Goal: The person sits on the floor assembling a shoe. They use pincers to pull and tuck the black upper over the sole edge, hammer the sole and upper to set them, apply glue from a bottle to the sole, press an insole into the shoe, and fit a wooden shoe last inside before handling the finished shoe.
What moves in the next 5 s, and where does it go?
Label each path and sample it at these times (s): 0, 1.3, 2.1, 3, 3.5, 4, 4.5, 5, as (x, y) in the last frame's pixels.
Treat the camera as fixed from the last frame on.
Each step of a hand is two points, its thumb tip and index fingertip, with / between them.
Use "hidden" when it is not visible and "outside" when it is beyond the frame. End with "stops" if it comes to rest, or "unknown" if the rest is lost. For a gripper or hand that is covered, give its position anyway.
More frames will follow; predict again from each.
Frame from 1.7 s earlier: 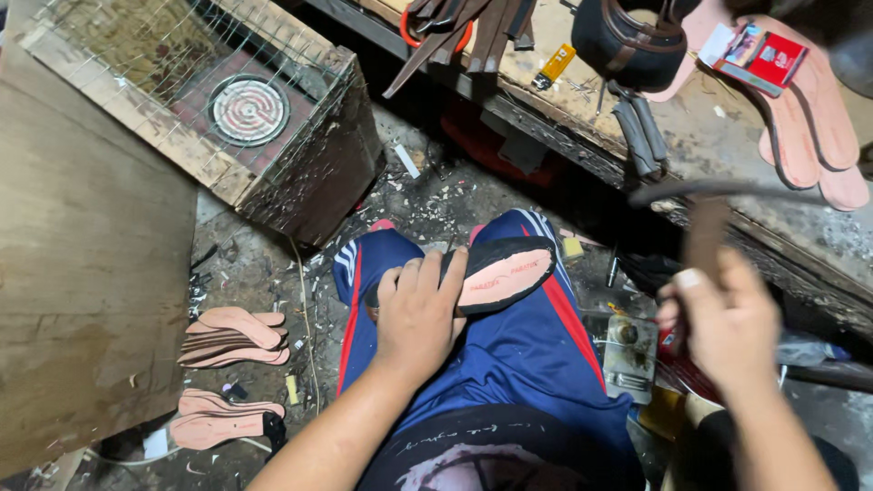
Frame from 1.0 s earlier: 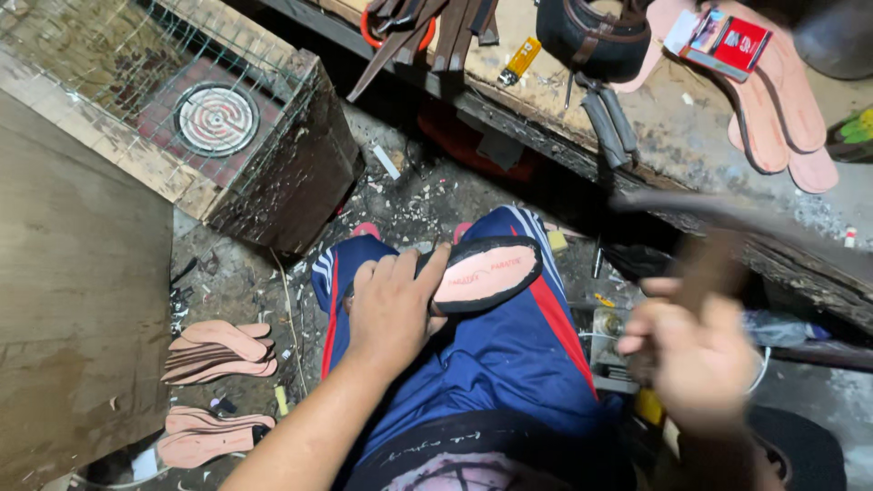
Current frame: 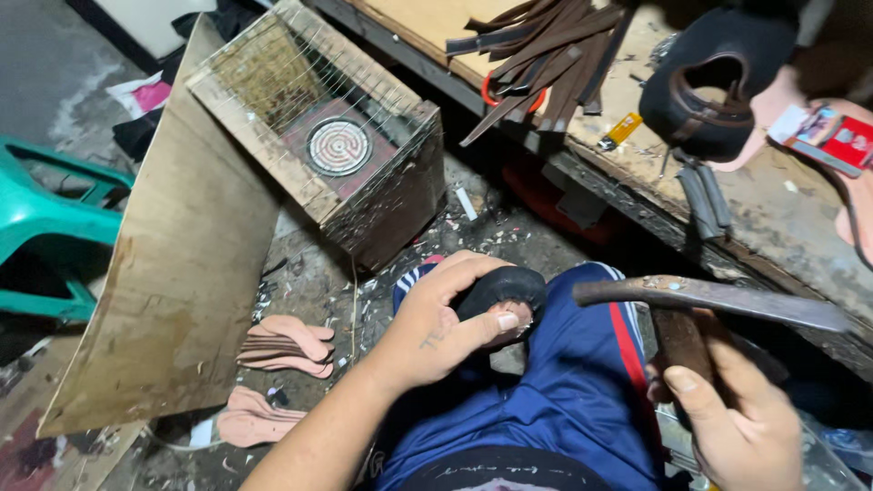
wooden-handled cobbler's hammer: (679, 338) (748, 335) (705, 361) (338, 324) (666, 267) (793, 266) (655, 234) (655, 234)
black shoe with brown strap on a last: (499, 303) (514, 328) (501, 332) (404, 312) (393, 292) (391, 281) (414, 279) (436, 290)
left hand: (509, 321)/(516, 281) (600, 345)/(585, 325) (507, 359)/(519, 309) (407, 310)/(396, 264) (357, 267)/(356, 220) (359, 246)/(352, 217) (366, 238)/(371, 217) (378, 265)/(452, 259)
right hand: (677, 376)/(682, 334) (706, 381)/(703, 350) (682, 385)/(697, 329) (539, 331)/(534, 281) (705, 300)/(723, 266) (790, 311)/(818, 289) (629, 310)/(623, 293) (484, 400)/(474, 331)

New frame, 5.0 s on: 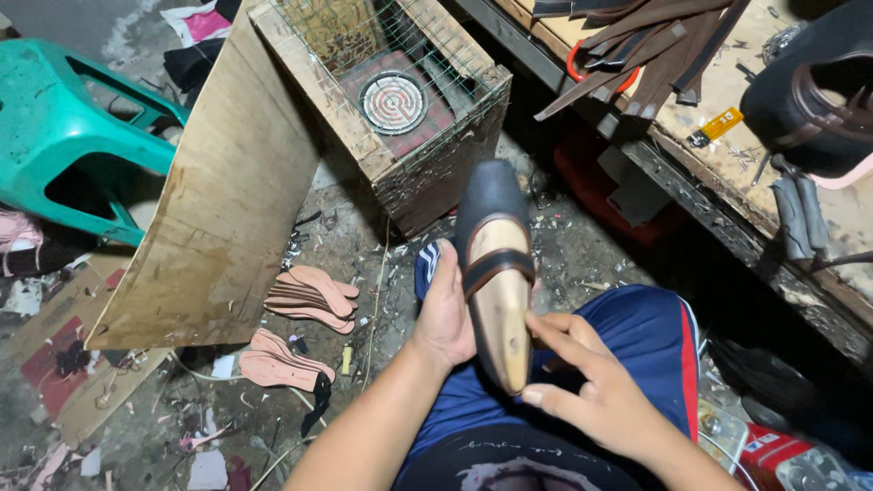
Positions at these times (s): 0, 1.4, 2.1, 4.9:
black shoe with brown strap on a last: (496, 273) (529, 289) (538, 306) hidden
left hand: (439, 237)/(518, 243) (477, 248)/(544, 253) (494, 261)/(546, 264) (574, 279)/(563, 252)
right hand: (532, 392)/(530, 320) (583, 355)/(595, 306) (549, 403)/(587, 329) unknown

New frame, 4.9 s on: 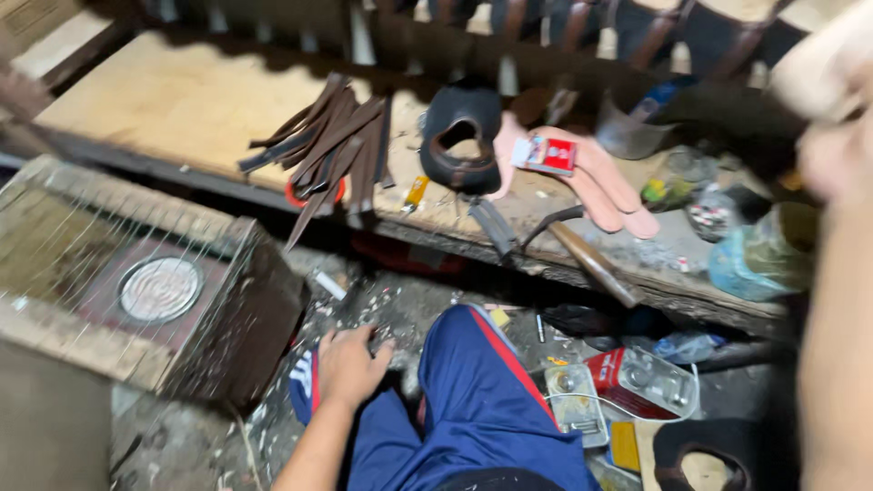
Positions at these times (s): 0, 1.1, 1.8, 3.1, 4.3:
bare wooden shoe last: (829, 68) (411, 362) (388, 368) (386, 368) (370, 368)
pink insole board: (603, 170) (592, 159) (470, 331) (389, 363) (381, 388)
left hand: (392, 345)/(374, 328) (367, 404)/(359, 360) (367, 414)/(351, 368) (352, 407)/(334, 362) (313, 429)/(311, 401)
right hand: (797, 78)/outside (593, 182)/(622, 174) (456, 364)/(439, 364) (386, 402)/(369, 356) (435, 358)/(435, 345)

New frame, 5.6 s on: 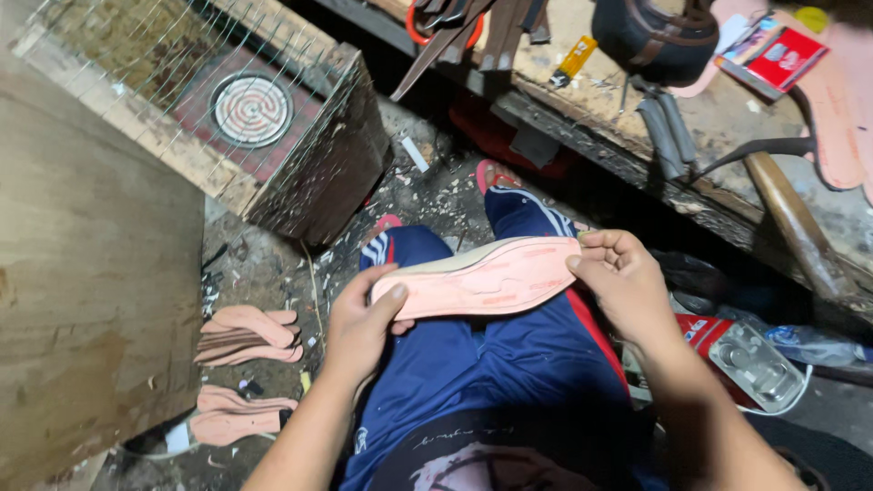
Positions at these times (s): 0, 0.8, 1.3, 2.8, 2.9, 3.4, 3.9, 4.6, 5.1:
bare wooden shoe last: (471, 262) (473, 263) (476, 269) (483, 265) (481, 264) (482, 264) (485, 265) (492, 275) (500, 271)
pink insole board: (477, 282) (475, 257) (479, 263) (489, 270) (487, 269) (487, 269) (488, 269) (495, 273) (507, 276)
left hand: (401, 289)/(399, 269) (429, 293)/(416, 241) (429, 304)/(419, 249) (437, 308)/(430, 257) (438, 306)/(431, 257) stops
right hand: (571, 259)/(579, 242) (454, 294)/(447, 245) (458, 305)/(452, 257) (600, 56)/(618, 59) (598, 56)/(615, 57) (592, 64)/(605, 61) (617, 71)/(607, 60) (441, 278)/(435, 270) (431, 284)/(431, 273)

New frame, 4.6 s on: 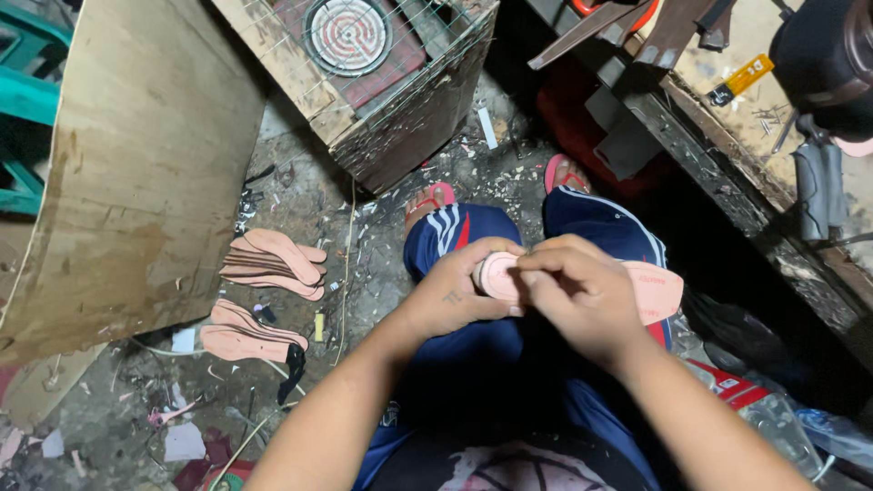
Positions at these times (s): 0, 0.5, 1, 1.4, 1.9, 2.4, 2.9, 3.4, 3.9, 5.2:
wooden-handled cobbler's hammer: (859, 239) (859, 239) (859, 239) (859, 239) (859, 239) outside (668, 306) (552, 306) (646, 294) outside
bare wooden shoe last: (580, 288) (592, 287) (587, 285) (596, 286) (592, 282) (566, 279) (574, 280) (580, 282) (575, 280) (615, 381)
pink insole board: (584, 286) (599, 294) (594, 295) (606, 293) (601, 289) (569, 282) (577, 278) (587, 282) (578, 279) (665, 282)
left hand: (514, 313)/(520, 254) (514, 309)/(522, 254) (517, 308)/(521, 255) (509, 308)/(518, 251) (509, 305)/(517, 249) (503, 306)/(510, 248) (509, 298)/(514, 244) (505, 295)/(514, 242) (512, 300)/(517, 246) (577, 287)/(652, 321)
right hand: (533, 277)/(530, 266) (514, 278)/(517, 267) (484, 297)/(483, 287) (495, 284)/(498, 265) (481, 281)/(482, 272) (849, 320)/outside (651, 350)/(659, 311) (555, 347)/(567, 294) (616, 332)/(647, 306) (701, 350)/(747, 311)

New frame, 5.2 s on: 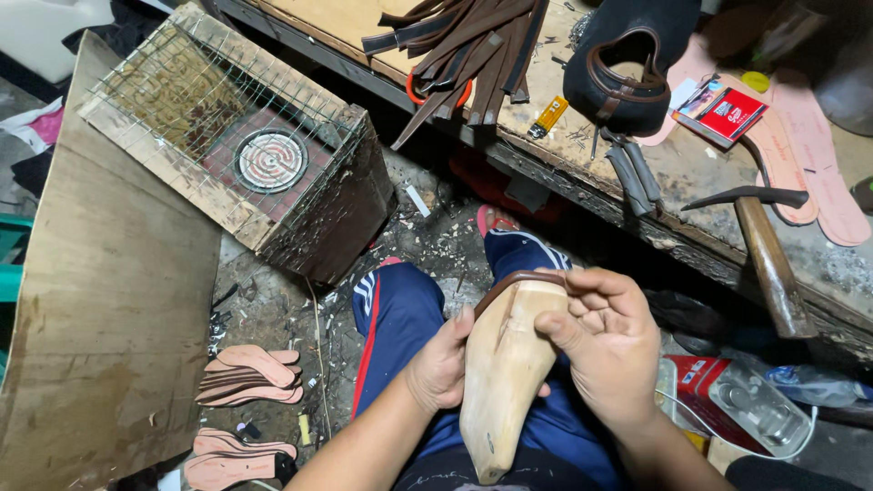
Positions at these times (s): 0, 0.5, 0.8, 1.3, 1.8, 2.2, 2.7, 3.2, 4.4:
bare wooden shoe last: (507, 371) (505, 378) (506, 385) (473, 304) (469, 303) (468, 297) (469, 297) (468, 302) (471, 304)
pink insole board: (518, 277) (517, 292) (514, 306) (473, 301) stops
left hand: (458, 302)/(539, 314) (457, 316)/(537, 324) (505, 388)/(543, 324) (498, 338)/(525, 275) (519, 341)/(528, 304) (518, 339)/(527, 299) (517, 342)/(526, 298) (520, 322)/(524, 302) (533, 311)/(531, 305)
right hand: (550, 320)/(571, 279) (548, 329)/(571, 288) (570, 324)/(561, 289) (557, 331)/(558, 303) (557, 322)/(556, 302) (570, 136)/(573, 133) (563, 113)/(573, 115) (560, 283)/(556, 273) (549, 319)/(542, 304)

